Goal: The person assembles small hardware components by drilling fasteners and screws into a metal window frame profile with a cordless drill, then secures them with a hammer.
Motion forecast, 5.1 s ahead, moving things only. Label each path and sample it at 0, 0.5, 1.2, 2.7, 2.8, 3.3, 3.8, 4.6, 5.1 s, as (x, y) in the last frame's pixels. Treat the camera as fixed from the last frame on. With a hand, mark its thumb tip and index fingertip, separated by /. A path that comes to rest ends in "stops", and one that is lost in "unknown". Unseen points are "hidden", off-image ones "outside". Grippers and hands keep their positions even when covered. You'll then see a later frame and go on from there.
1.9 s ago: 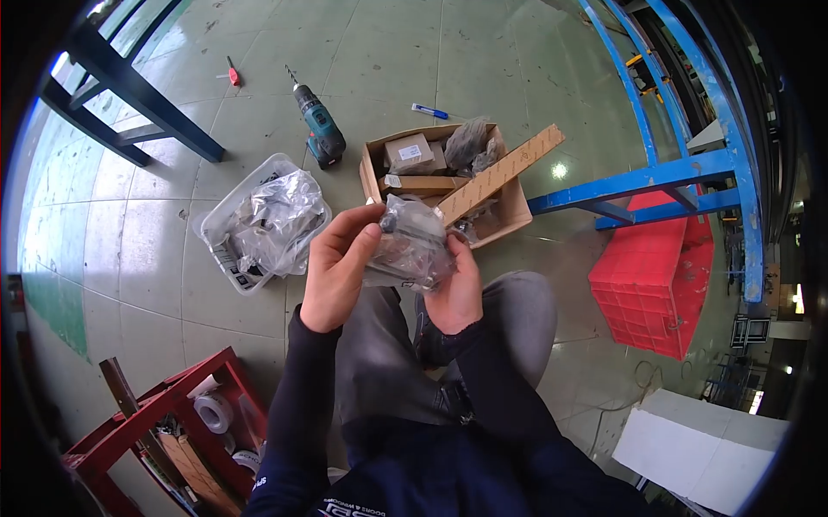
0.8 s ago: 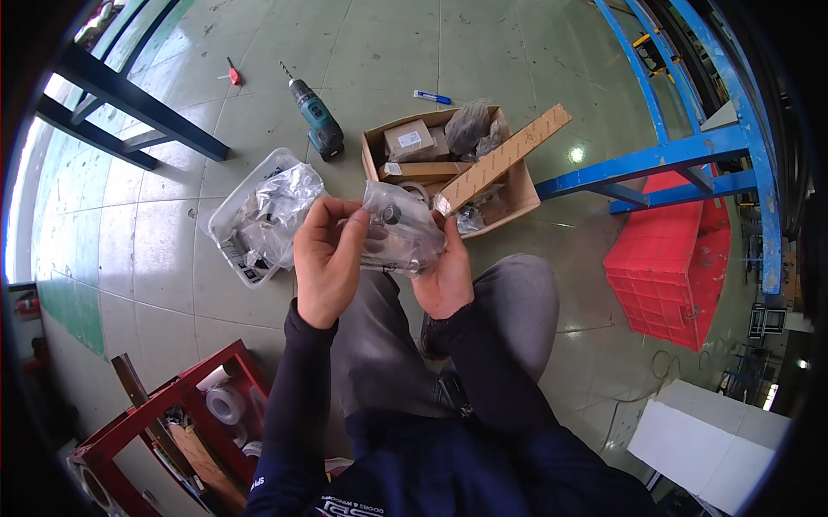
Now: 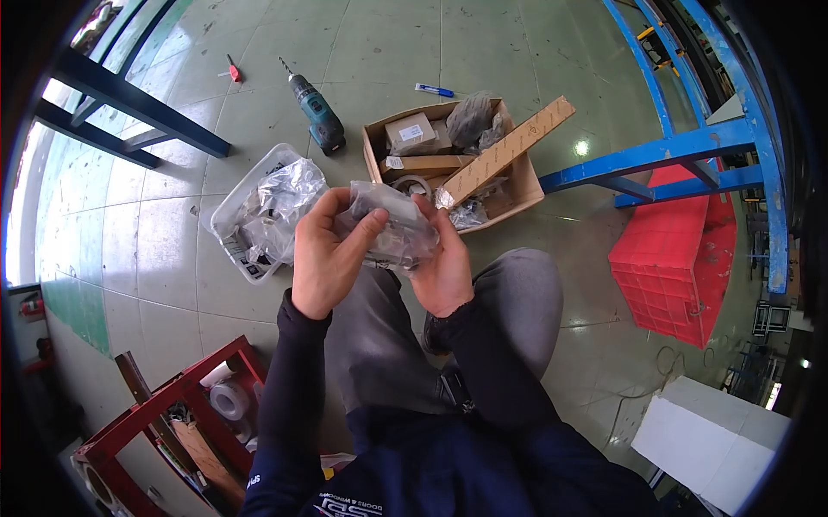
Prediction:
clear plastic bag of hardware: (395, 226) (399, 235) (402, 243) (271, 199) (272, 193) (279, 190) (270, 205) stops
left hand: (384, 217)/(367, 198) (399, 219)/(385, 193) (383, 227)/(415, 221) (290, 214)/(280, 206) (299, 215)/(287, 205) (321, 209)/(309, 201) (327, 201)/(321, 202) outside (656, 497)/(673, 477)
right hand: (446, 211)/(416, 198) (446, 213)/(419, 203) (464, 235)/(438, 255) (509, 302)/(507, 301) (500, 307)/(499, 306) (496, 320)/(497, 316) (506, 339)/(515, 342) (664, 346)/(659, 351) (634, 337)/(627, 337)

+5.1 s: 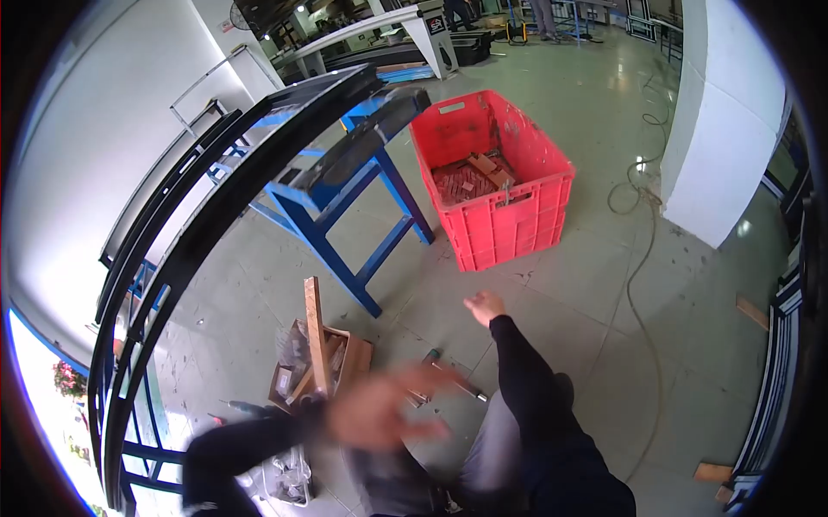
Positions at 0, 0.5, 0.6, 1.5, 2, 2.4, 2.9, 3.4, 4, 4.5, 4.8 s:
black metal window frame: (194, 233) (194, 233) (194, 233) (272, 168) (199, 165) (190, 181) (228, 174) (246, 130) (242, 164) (256, 141) (270, 102)
left hand: (439, 433)/(461, 383) (112, 154)/(107, 144) (159, 194)/(143, 174) (339, 109)/(317, 113) (250, 129)/(204, 144) (172, 255)/(182, 259) (189, 278)/(197, 296) (261, 143)/(225, 192) (243, 181)/(242, 216) (242, 187)/(230, 239) (346, 127)/(307, 106)
right hand: (464, 299)/(473, 301) (576, 432)/(583, 421) (605, 439)/(607, 429) (544, 203)/(546, 205) (343, 69)/(330, 64) (344, 103)/(343, 86) (347, 94)/(345, 84) (422, 71)/(416, 93) (399, 108)/(406, 85) (411, 84)/(408, 98) (472, 135)/(476, 149)

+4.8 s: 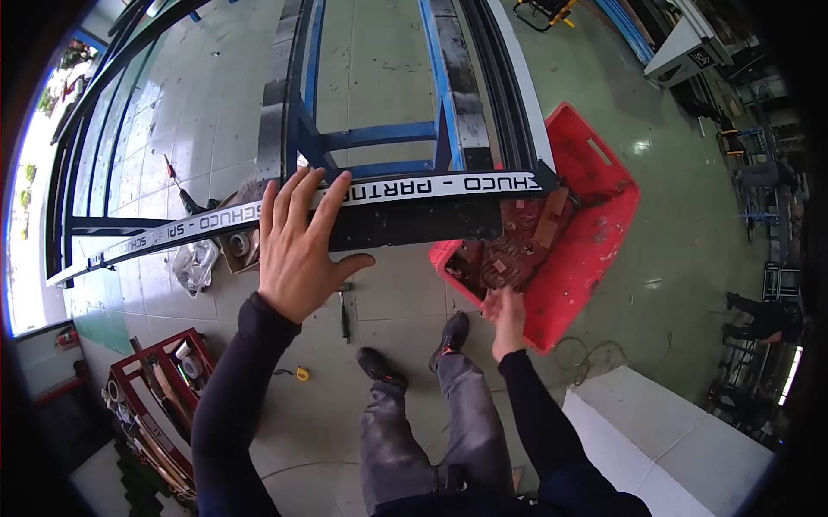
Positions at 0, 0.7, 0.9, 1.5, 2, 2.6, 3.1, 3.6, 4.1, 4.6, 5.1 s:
black metal window frame: (252, 213) (332, 119) (332, 119) (329, 113) (314, 94) (229, 161) (195, 242) (175, 321) (170, 386) stops
left hand: (364, 260)/(343, 176) (375, 193)/(343, 177) (379, 195)/(345, 177) (371, 202)/(334, 190) (351, 193)/(329, 185) (206, 279)/(187, 258) unknown
right hand: (509, 288)/(497, 294) (418, 337)/(416, 322) (423, 341)/(423, 326) (401, 358)/(400, 342) (402, 359)/(397, 343) (444, 314)/(452, 297) unknown

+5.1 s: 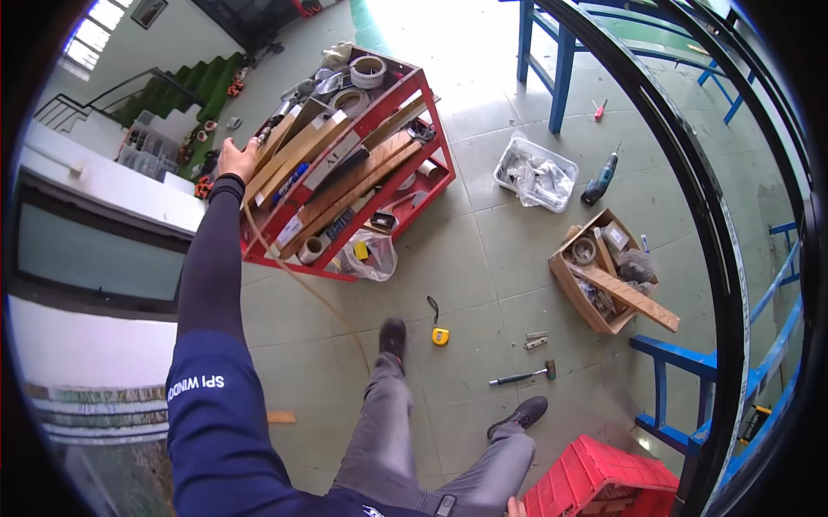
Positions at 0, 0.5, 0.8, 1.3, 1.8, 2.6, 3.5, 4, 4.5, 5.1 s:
silver pneumatic screwdriver with hose: (265, 132) (296, 98) (253, 72) (575, 423) (586, 397) (594, 456) (590, 482) (589, 477) (574, 428) (571, 422)
small silver screw: hidden hidden hidden hidden hidden (595, 384) (608, 448) (616, 431) hidden hidden
left hand: (255, 138)/(230, 139) (286, 109)/(274, 121) (263, 109)/(255, 106) (532, 444)/(542, 426) (516, 353)/(516, 345) (591, 379)/(597, 383) (608, 452)/(611, 454) (556, 391)/(555, 390) (482, 352)/(474, 342) (513, 351)/(511, 345)
right hand: (510, 499)/(513, 500) (379, 468)/(388, 470) (398, 453)/(407, 450) (554, 422)/(546, 418) (572, 396)/(583, 403) (575, 454)/(581, 450) (575, 489)/(578, 475) (581, 478)/(581, 468) (577, 424)/(568, 423) (586, 398)/(586, 399)

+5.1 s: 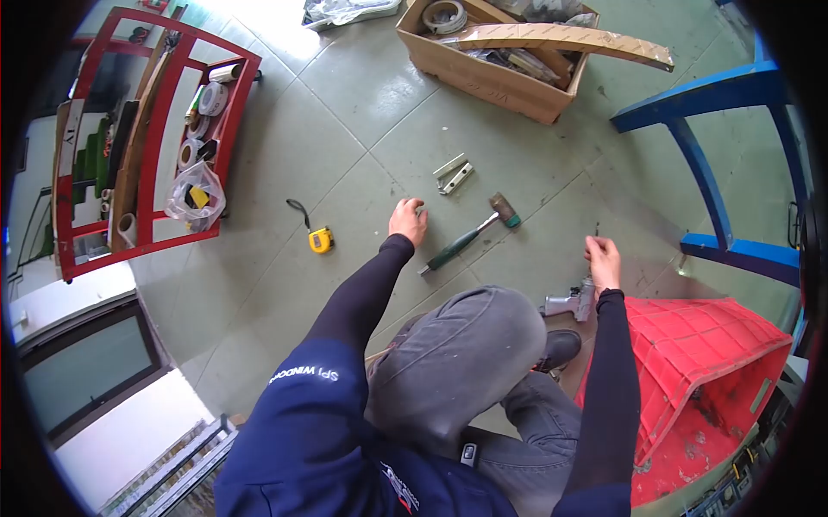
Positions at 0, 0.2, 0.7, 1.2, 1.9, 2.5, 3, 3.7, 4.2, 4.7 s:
silver metal connector block with holes: (457, 178) (457, 178) (457, 178) (457, 178) (451, 229) (117, 482) hidden (35, 339) (44, 273) (107, 261)
left hand: (423, 212)/(417, 204) (450, 191)/(444, 182) (444, 204)/(438, 205) (436, 193)/(438, 193) (453, 242)/(442, 245) (121, 483)/(125, 485) unknown
right hand: (589, 241)/(592, 243) (570, 245)/(578, 240) (538, 259)/(542, 255) (539, 261)/(542, 257) (545, 287)/(552, 284) outside unknown

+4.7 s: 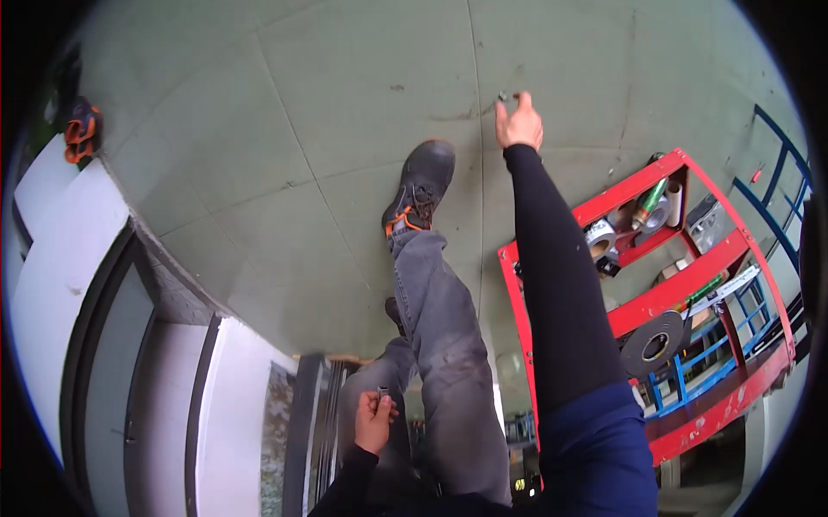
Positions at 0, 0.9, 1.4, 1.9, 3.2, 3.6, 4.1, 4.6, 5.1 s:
silver metal connector block with holes: (383, 394) (278, 516) outside outside (558, 500) (602, 486) (625, 458) (611, 377) (611, 377)
small metal fastener: (503, 97) outside outside hidden hidden hidden hidden hidden hidden
left hand: (388, 398)/(384, 399) outside/(282, 509) outside outside (558, 502)/(555, 499) (603, 487)/(599, 485) (625, 459)/(624, 457) (610, 379)/(609, 376) (611, 380)/(610, 373)
right hand: (500, 105)/(517, 97) outside outside (447, 516)/(442, 515) (520, 501)/(520, 496) (536, 495)/(535, 491) (586, 467)/(583, 467) (600, 342)/(598, 341) (598, 333)/(593, 337)

